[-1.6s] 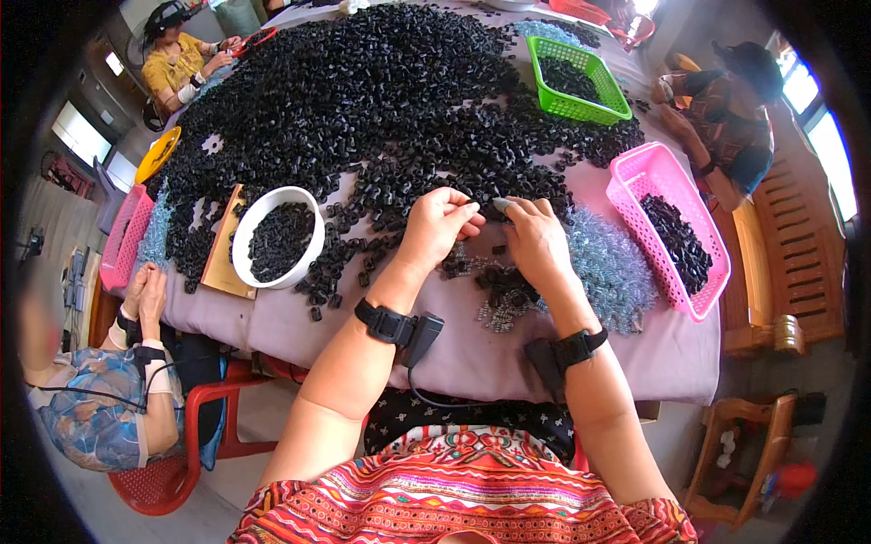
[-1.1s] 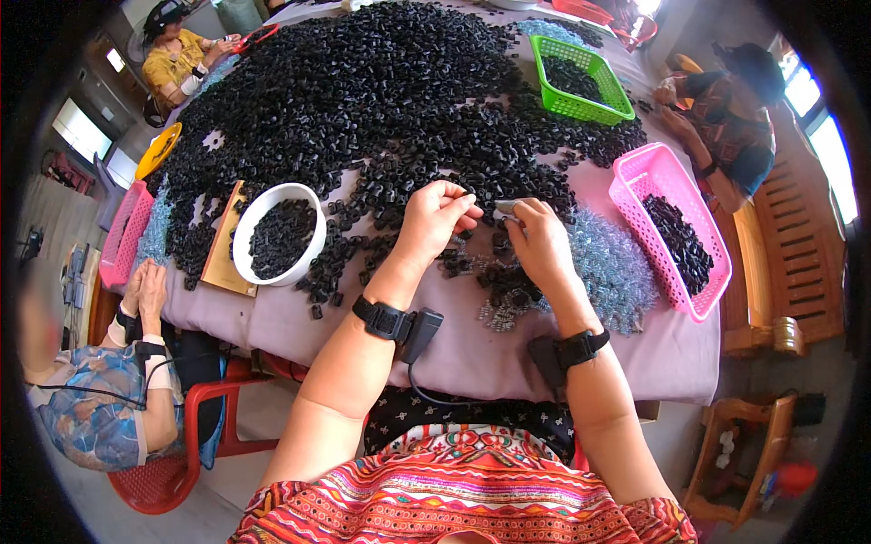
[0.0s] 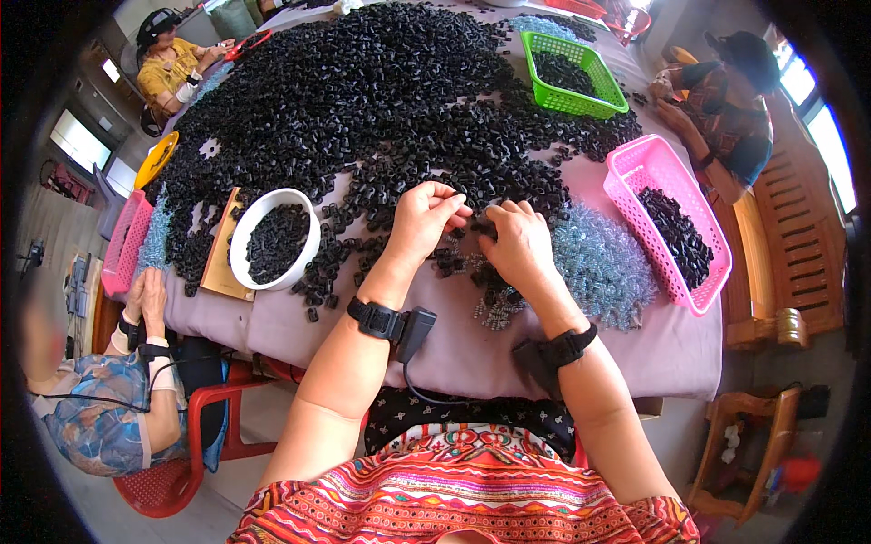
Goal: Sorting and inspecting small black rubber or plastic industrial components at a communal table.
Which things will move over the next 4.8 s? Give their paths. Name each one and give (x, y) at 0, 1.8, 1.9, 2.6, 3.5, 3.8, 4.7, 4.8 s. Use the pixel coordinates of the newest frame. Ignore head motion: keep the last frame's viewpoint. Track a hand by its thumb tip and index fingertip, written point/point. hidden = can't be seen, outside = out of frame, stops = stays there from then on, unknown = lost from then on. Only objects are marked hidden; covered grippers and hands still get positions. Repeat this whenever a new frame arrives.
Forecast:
small black plastic clip piece: (460, 193) (494, 218) (494, 220) (484, 216) hidden hidden hidden hidden
left hand: (461, 195)/(459, 196) (487, 216)/(494, 221) (488, 217)/(495, 222) (481, 214)/(493, 221) (461, 192)/(453, 200) (457, 222)/(452, 213) (465, 228)/(468, 217) (461, 225)/(463, 214)
right hand: (483, 237)/(489, 221) (475, 236)/(489, 209) (477, 235)/(489, 208) (471, 234)/(485, 205) (543, 184)/(553, 167) (617, 177)/(622, 160) (528, 221)/(529, 214) (525, 230)/(528, 222)

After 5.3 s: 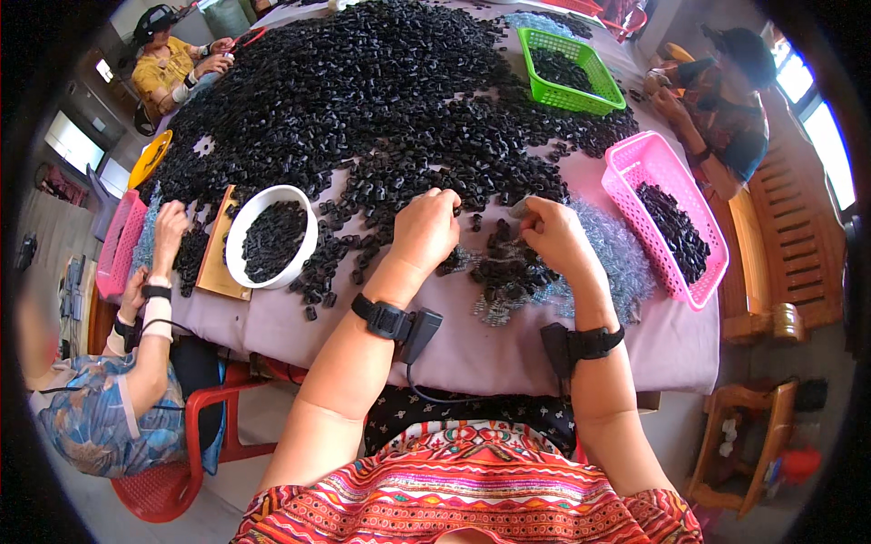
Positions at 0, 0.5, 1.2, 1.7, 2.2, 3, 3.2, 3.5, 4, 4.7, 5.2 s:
small black plastic clip piece: hidden hidden hidden (465, 224) (489, 221) (485, 211) (482, 204) (485, 205) (489, 219) (463, 189) (455, 180)
left hand: (448, 213)/(453, 206) (453, 215)/(451, 210) (456, 236)/(453, 225) (457, 228)/(455, 219) (482, 228)/(487, 217) (485, 220)/(489, 210) (481, 212)/(484, 203) (483, 210)/(485, 205) (486, 221)/(489, 215) (464, 190)/(464, 185) (456, 183)/(456, 180)
right hand: (526, 232)/(524, 219) (526, 235)/(525, 228) (521, 226)/(521, 213) (518, 227)/(516, 213) (508, 227)/(506, 214) (503, 223)/(504, 212) (501, 223)/(497, 208) (496, 228)/(491, 206) (496, 220)/(494, 197) (501, 219)/(500, 208) (475, 231)/(477, 224)

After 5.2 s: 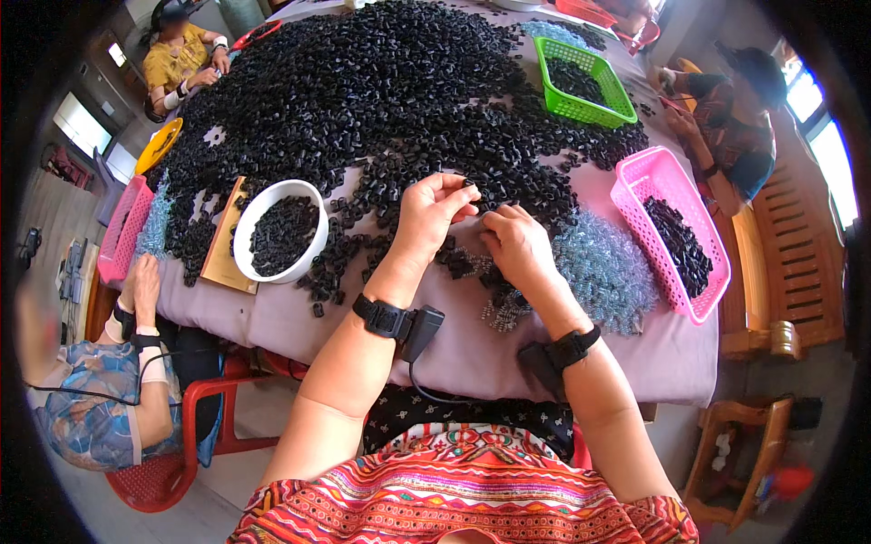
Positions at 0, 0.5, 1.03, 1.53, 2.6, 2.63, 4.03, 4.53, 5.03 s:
small black plastic clip piece: (470, 185) (491, 212) (497, 222) (492, 222) (501, 226) (501, 226) (507, 212) (496, 213) (503, 222)
left hand: (471, 188)/(470, 185) (490, 217)/(490, 211) (497, 237)/(499, 228) (492, 229)/(497, 224) (502, 237)/(507, 230) (502, 237)/(507, 231) (506, 218)/(510, 219) (492, 209)/(500, 210) (498, 216)/(505, 219)
right hand: (486, 237)/(488, 229) (511, 212)/(509, 206) (506, 220)/(505, 210) (500, 223)/(503, 216) (511, 226)/(511, 217) (511, 226)/(510, 217) (513, 211)/(508, 202) (502, 215)/(498, 200) (487, 237)/(500, 214)

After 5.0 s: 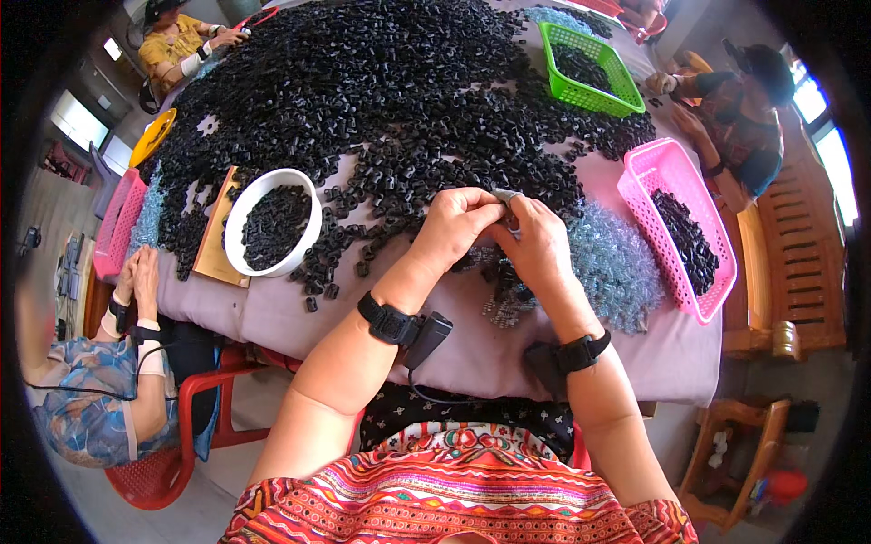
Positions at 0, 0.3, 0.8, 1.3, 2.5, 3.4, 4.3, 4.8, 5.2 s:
left hand: (501, 205)/(508, 209) (500, 207)/(508, 219) (482, 214)/(481, 221) (476, 193)/(480, 201) (492, 228)/(509, 217) (480, 204)/(477, 200) (479, 200)/(478, 192) stops
right hand: (489, 228)/(504, 204) (489, 232)/(508, 220) (473, 236)/(493, 224) (530, 182)/(527, 179) (528, 232)/(530, 225) (532, 229)/(528, 218) (504, 238)/(508, 224) (492, 246)/(494, 226) (539, 209)/(540, 198)

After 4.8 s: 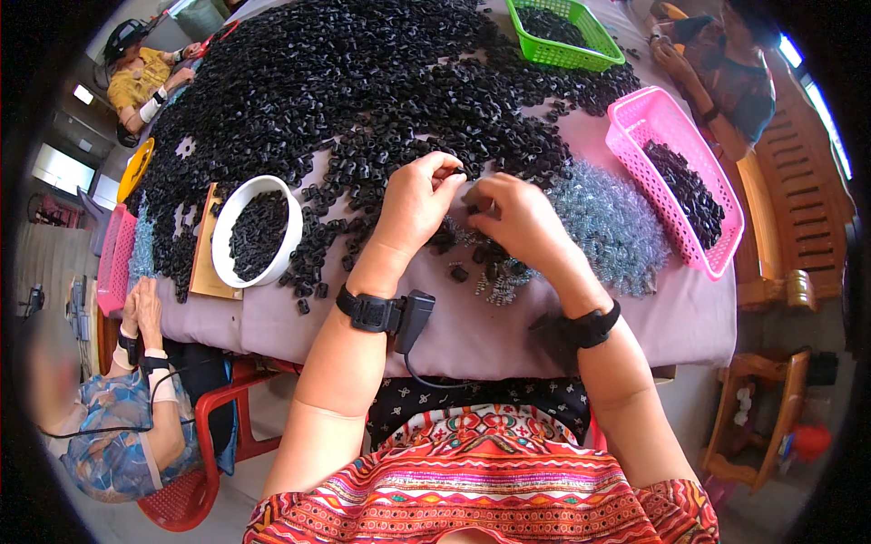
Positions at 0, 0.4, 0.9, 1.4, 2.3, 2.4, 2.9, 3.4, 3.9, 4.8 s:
small black plastic clip piece: (461, 171) (461, 170) (462, 174) (481, 187) (484, 187) (483, 184) (484, 176) (490, 190) (500, 206) (442, 146)
left hand: (460, 176)/(458, 168) (461, 175)/(458, 166) (462, 180)/(460, 173) (476, 191)/(477, 182) (483, 191)/(488, 185) (482, 189)/(488, 181) (482, 183)/(481, 177) (487, 196)/(489, 190) (496, 214)/(502, 206) (439, 148)/(440, 147)
right hand: (479, 221)/(479, 201) (524, 177)/(523, 165) (527, 188)/(520, 176) (516, 184)/(518, 169) (496, 185)/(493, 172) (496, 185)/(492, 172) (499, 188)/(492, 167) (502, 187)/(498, 175) (503, 205)/(496, 191) (516, 171)/(517, 158)

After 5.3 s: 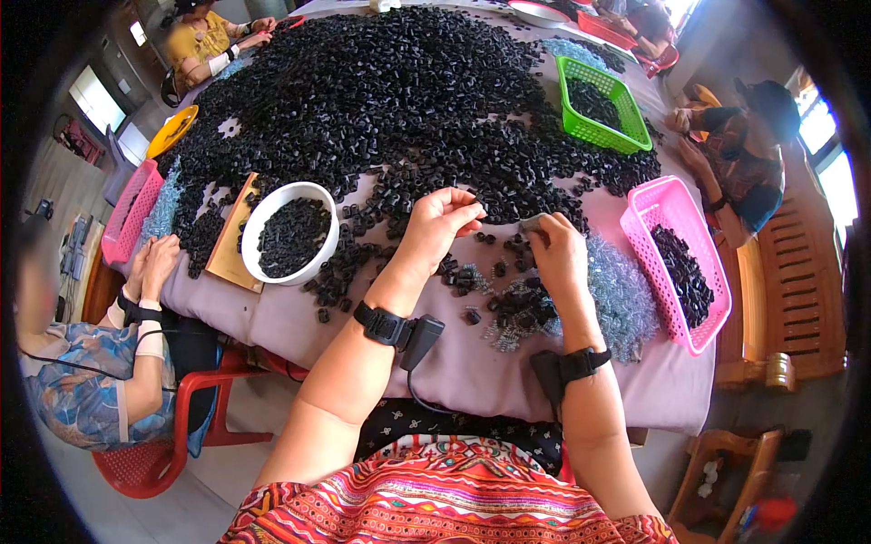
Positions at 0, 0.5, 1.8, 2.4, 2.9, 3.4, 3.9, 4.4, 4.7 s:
small black plastic clip piece: (479, 203) (482, 216) (499, 230) stops
left hand: (476, 205)/(476, 202) (482, 218)/(482, 214) (498, 236)/(500, 230) (494, 243)/(499, 234) (497, 238)/(501, 235) (499, 238)/(501, 238) (501, 233)/(503, 233) (503, 234)/(507, 239) (500, 234)/(508, 241)
right hand: (530, 234)/(534, 228) (518, 237)/(523, 230) (509, 231)/(507, 230) (512, 244)/(514, 236) (511, 241)/(512, 234) (511, 238)/(506, 228) (485, 252)/(501, 229) (497, 248)/(507, 227) (494, 249)/(503, 224)

